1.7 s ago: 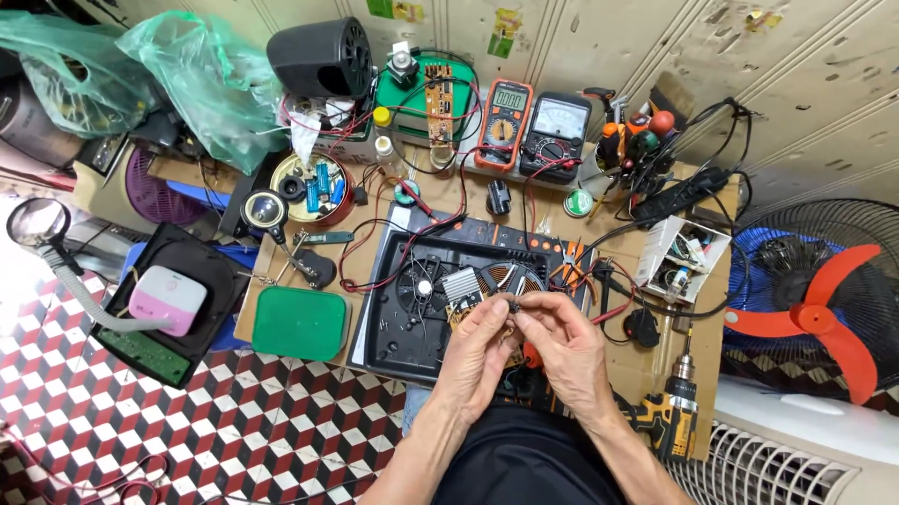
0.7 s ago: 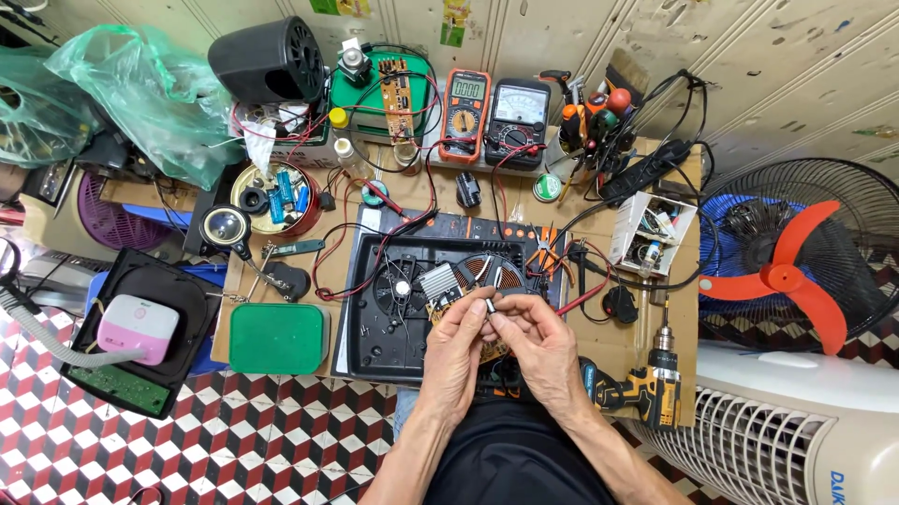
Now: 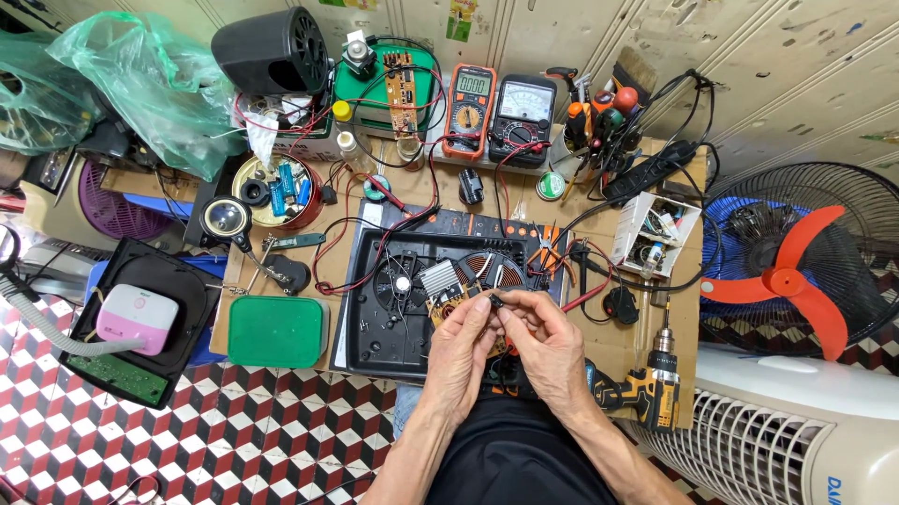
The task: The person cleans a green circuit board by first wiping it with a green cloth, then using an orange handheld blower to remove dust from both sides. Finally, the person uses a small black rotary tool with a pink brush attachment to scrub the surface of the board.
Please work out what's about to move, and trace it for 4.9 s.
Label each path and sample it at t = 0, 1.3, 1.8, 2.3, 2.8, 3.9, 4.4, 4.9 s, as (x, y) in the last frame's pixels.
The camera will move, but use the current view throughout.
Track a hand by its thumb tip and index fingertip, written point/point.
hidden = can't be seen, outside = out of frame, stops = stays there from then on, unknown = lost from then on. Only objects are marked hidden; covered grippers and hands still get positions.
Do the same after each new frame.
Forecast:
left hand: (477, 304)/(494, 297) (478, 305)/(490, 299) (481, 304)/(492, 296) (481, 303)/(497, 296) (477, 302)/(495, 293) (491, 308)/(498, 291) stops
right hand: (505, 316)/(502, 295) (510, 306)/(502, 291) (511, 305)/(507, 291) (515, 306)/(512, 293) stops

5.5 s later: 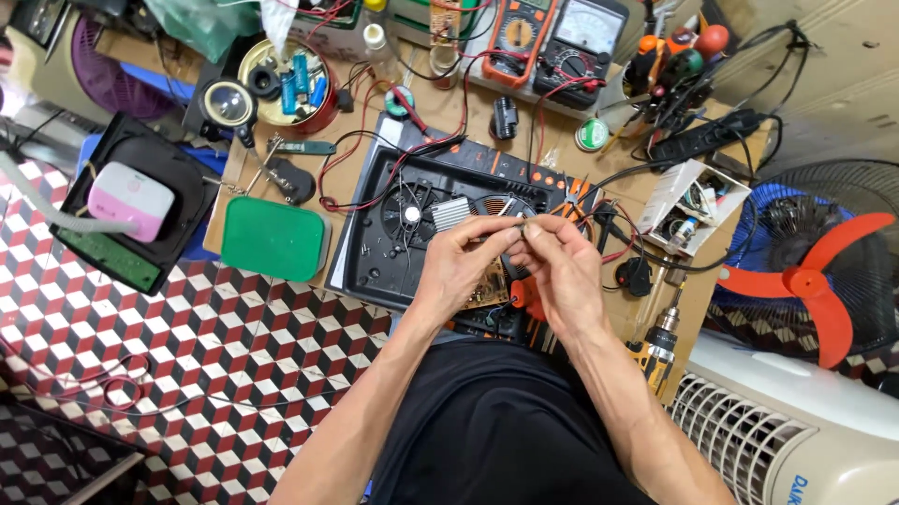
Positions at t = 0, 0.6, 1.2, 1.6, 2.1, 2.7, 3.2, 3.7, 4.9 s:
yellow-brown circuit board with silver heatsink: (466, 245) (458, 268) (457, 269) (458, 268) (461, 267) (474, 262) (466, 248) (463, 242) (452, 237)
left hand: (507, 235)/(513, 221) (466, 328)/(454, 291) (461, 318)/(452, 279) (463, 318)/(447, 275) (433, 284)/(435, 290) (466, 279)/(470, 263) (455, 265)/(459, 250) (452, 259)/(457, 246) (464, 262)/(449, 249)
right hand: (537, 229)/(530, 221) (538, 281)/(535, 298) (525, 302)/(519, 312) (503, 278)/(505, 297) (490, 288)/(500, 299) (511, 292)/(515, 282) (493, 281)/(503, 279) (480, 272)/(499, 284) (469, 254)/(488, 258)

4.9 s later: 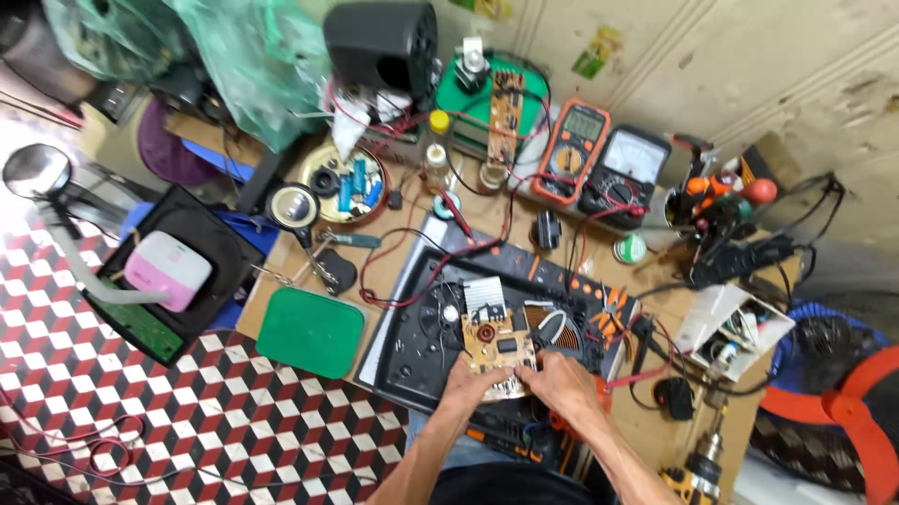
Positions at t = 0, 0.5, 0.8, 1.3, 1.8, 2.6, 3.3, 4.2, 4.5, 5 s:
black handheld tool with pink rim: (546, 230) (546, 230) (546, 230) (546, 230) (546, 230) (546, 230) (560, 231) (562, 438) (563, 433) (558, 421)
left hand: (510, 372)/(492, 353) (502, 361)/(479, 349) (495, 357)/(469, 351) (374, 327)/(353, 312) (334, 265)/(334, 259) (464, 336)/(479, 353) (443, 382)/(440, 379) (479, 382)/(463, 390) stops
right hand: (518, 369)/(536, 372) (556, 324)/(547, 318) (558, 348)/(547, 341) (590, 360)/(577, 377) (552, 436)/(536, 440) (515, 364)/(493, 355) (550, 241)/(570, 232) (549, 442)/(575, 436) (548, 438)/(576, 434) (543, 426)/(573, 421)

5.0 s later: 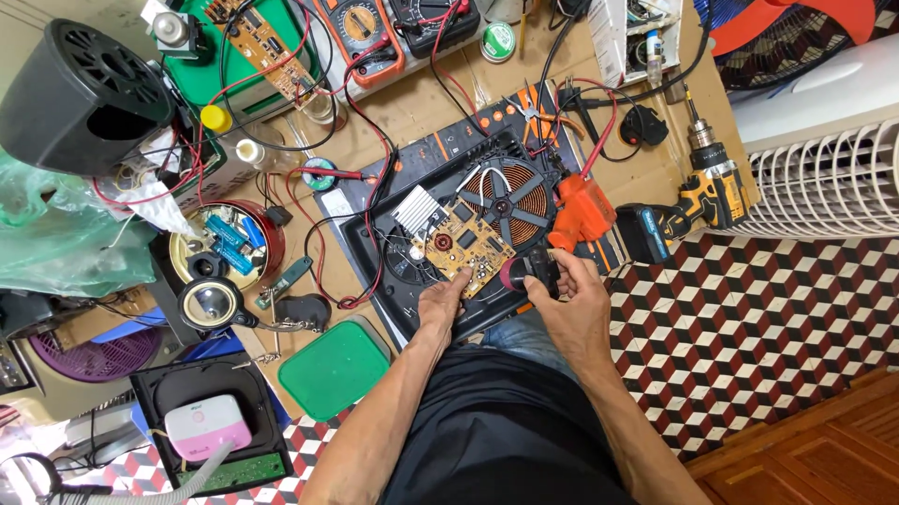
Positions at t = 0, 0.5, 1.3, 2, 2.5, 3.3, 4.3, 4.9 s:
right hand: (529, 281)/(549, 251) (524, 285)/(548, 251) (517, 293)/(541, 261) (517, 292)/(543, 261) (518, 291)/(543, 263) (516, 291)/(542, 258) stops

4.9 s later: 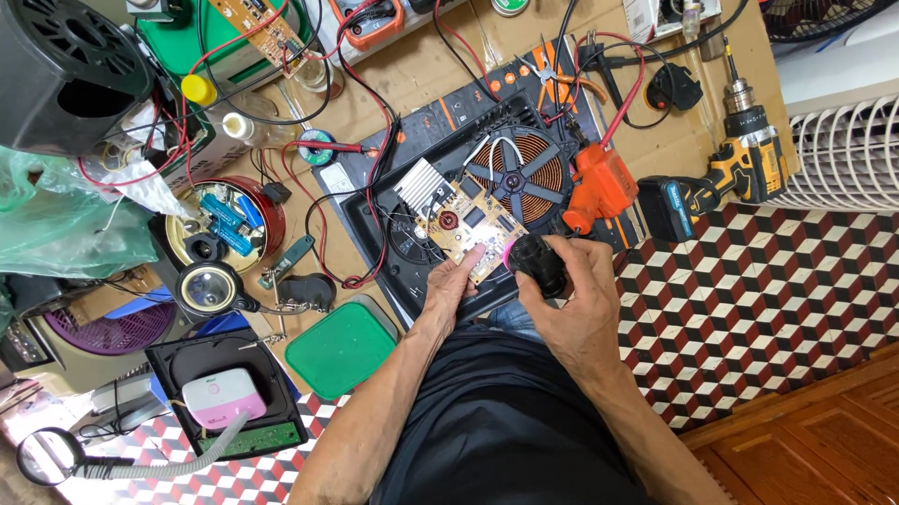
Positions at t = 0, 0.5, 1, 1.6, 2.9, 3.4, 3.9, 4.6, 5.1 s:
yellow-brown circuit board with silver heatsink: (464, 222) (466, 221) (466, 219) (470, 204) (472, 201) (401, 267) (373, 288) (377, 286) (383, 279)
black handheld tool with pink rim: (535, 261) (537, 258) (536, 259) (561, 266) (655, 216) (608, 338) (590, 394) (604, 385) (600, 378)
round copper induction coil: (514, 180) (514, 180) (514, 180) (514, 180) (524, 191) (442, 268) (412, 356) (430, 332) (439, 316)
left hand: (480, 248)/(480, 268) (483, 248)/(481, 267) (480, 249)/(481, 265) (465, 228)/(479, 228) (488, 208)/(498, 194) (438, 278)/(430, 240) (422, 305)/(401, 255) (428, 303)/(407, 247) (437, 296)/(418, 246)
right hand: (520, 277)/(543, 238) (521, 277)/(545, 237) (520, 278)/(545, 238) (553, 278)/(580, 244) (684, 218)/(678, 184) (618, 355)/(629, 275) (595, 398)/(621, 334) (601, 390)/(633, 328) (598, 383)/(620, 321)

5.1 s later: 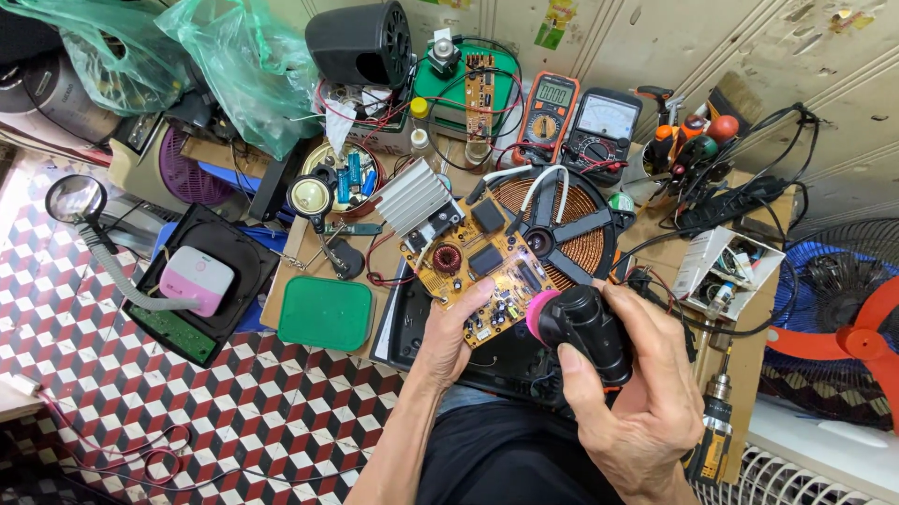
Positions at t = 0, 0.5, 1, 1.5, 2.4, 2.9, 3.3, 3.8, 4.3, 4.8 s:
black handheld tool with pink rim: (580, 327) (578, 329) (575, 333) (573, 331) (570, 326) (562, 331) (563, 331) (567, 330) (578, 325) (580, 323)
right hand: (570, 342)/(616, 287) (568, 342)/(613, 290) (557, 347)/(600, 297) (562, 344)/(605, 291) (556, 343)/(599, 289) (551, 349)/(591, 293) (551, 350)/(591, 294) (558, 347)/(597, 293) (565, 337)/(610, 288) (563, 336)/(607, 287)

